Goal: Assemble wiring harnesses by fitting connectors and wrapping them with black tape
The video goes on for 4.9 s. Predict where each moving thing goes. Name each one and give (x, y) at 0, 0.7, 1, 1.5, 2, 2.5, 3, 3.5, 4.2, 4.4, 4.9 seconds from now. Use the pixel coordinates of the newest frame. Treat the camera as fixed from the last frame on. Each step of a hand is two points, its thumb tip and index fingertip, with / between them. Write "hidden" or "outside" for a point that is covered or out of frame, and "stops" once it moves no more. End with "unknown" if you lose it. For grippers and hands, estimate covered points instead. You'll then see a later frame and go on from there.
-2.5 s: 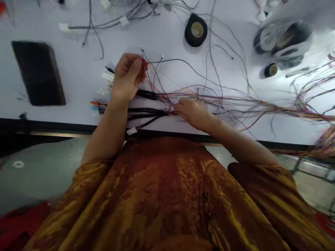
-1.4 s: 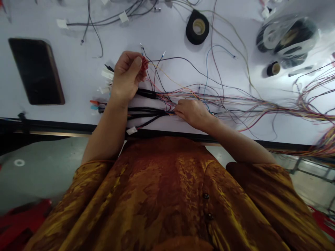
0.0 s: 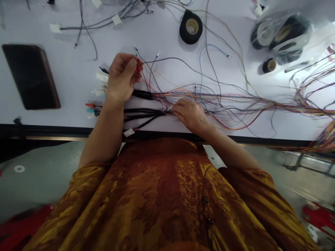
red connector: (138, 69) (138, 69) (138, 67) (135, 67) (134, 65) (141, 68) (143, 70) (125, 78) (130, 85) (132, 86) (134, 85)
multicolored wiring harness: (207, 107) (206, 106) (206, 106) (207, 104) (201, 101) (202, 101) (202, 103) (203, 102) (203, 105) stops
left hand: (135, 60)/(134, 60) (136, 58)/(133, 60) (135, 57)/(133, 59) (129, 51)/(135, 57) (129, 52)/(135, 55) (139, 62)/(140, 62) (141, 64)/(141, 64) (124, 54)/(132, 71) (131, 59)/(137, 83) (136, 67)/(139, 83) (137, 65)/(142, 83)
right hand: (173, 110)/(172, 114) (158, 107)/(154, 107) (180, 99)/(175, 97) (167, 75)/(163, 79) (148, 71)/(147, 78) (146, 73)/(148, 78) (148, 72)/(148, 78) (184, 73)/(182, 77) (171, 96)/(168, 100) (172, 103)/(170, 108) (166, 96)/(164, 98)

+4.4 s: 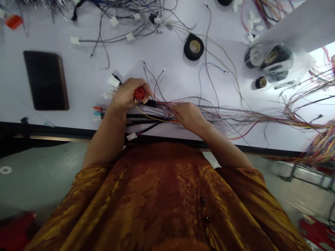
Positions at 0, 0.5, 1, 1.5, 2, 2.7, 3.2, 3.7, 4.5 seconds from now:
red connector: (140, 94) (141, 92) (142, 88) (140, 87) (138, 75) (140, 77) (144, 79) (146, 81) (130, 72)
left hand: (145, 78)/(146, 92) (146, 76)/(149, 92) (145, 72)/(146, 85) (142, 68)/(144, 85) (131, 59)/(141, 66) (138, 65)/(142, 69) (142, 68)/(147, 70) (145, 71)/(149, 75) (123, 51)/(131, 64)
right hand: (175, 111)/(172, 115) (168, 104)/(167, 106) (175, 110)/(180, 108) (218, 83)/(205, 95) (149, 76)/(151, 82) (148, 77)/(150, 85) (147, 81)/(149, 88) (147, 80)/(150, 88) (207, 107)/(207, 115)

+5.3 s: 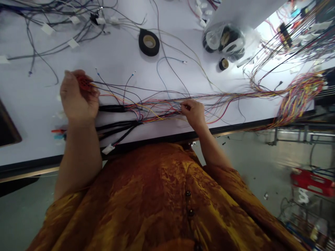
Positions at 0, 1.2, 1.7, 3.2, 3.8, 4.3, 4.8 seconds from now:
left hand: (63, 71)/(82, 74) (66, 71)/(82, 74) (64, 67)/(82, 74) (66, 71)/(80, 75) (67, 71)/(81, 75) (70, 73)/(84, 75) (71, 73)/(82, 76)
right hand: (182, 107)/(181, 109) (171, 106)/(169, 107) (172, 106)/(175, 112) (205, 96)/(208, 98) (195, 68)/(190, 76) (193, 103)/(192, 103) (242, 94)/(242, 99)

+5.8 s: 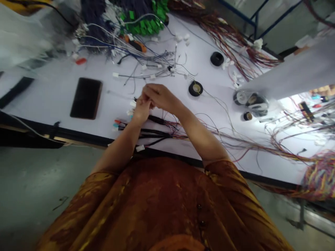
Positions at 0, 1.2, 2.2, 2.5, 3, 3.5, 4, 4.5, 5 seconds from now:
multicolored wiring harness: (204, 137) (201, 129) stops
left hand: (153, 91)/(153, 99) (152, 88)/(156, 92) (157, 95)/(160, 95) (158, 96)/(161, 96) (157, 94)/(160, 99) (150, 89)/(156, 94) (154, 92)/(159, 96) (159, 96)/(161, 97) (158, 95)/(161, 100)
right hand: (142, 90)/(146, 101) (161, 100)/(164, 105) (160, 100)/(164, 106) (162, 101)/(164, 107) (162, 98)/(161, 101) (164, 103)/(163, 108) (162, 102)/(161, 108) stops

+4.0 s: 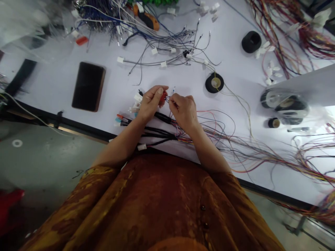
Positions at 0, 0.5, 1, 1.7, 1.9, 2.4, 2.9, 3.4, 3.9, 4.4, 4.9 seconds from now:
left hand: (163, 87)/(168, 91) (168, 93)/(171, 93) (167, 92)/(170, 96) (161, 87)/(165, 96) (159, 85)/(165, 94) (160, 87)/(166, 95) (162, 90)/(168, 96) (164, 90)/(169, 98) (165, 88)/(168, 98) (163, 88)/(169, 98) (168, 92)/(169, 100)

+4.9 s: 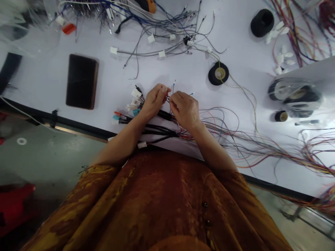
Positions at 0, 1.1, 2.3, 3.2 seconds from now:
red connector: (166, 94) (162, 93) (133, 91) (134, 92)
left hand: (167, 86)/(169, 94) (160, 79)/(168, 87) (148, 88)/(142, 88) (148, 96)/(137, 83)
right hand: (171, 100)/(169, 105) (169, 97)/(169, 96) (173, 112)/(171, 115) unknown

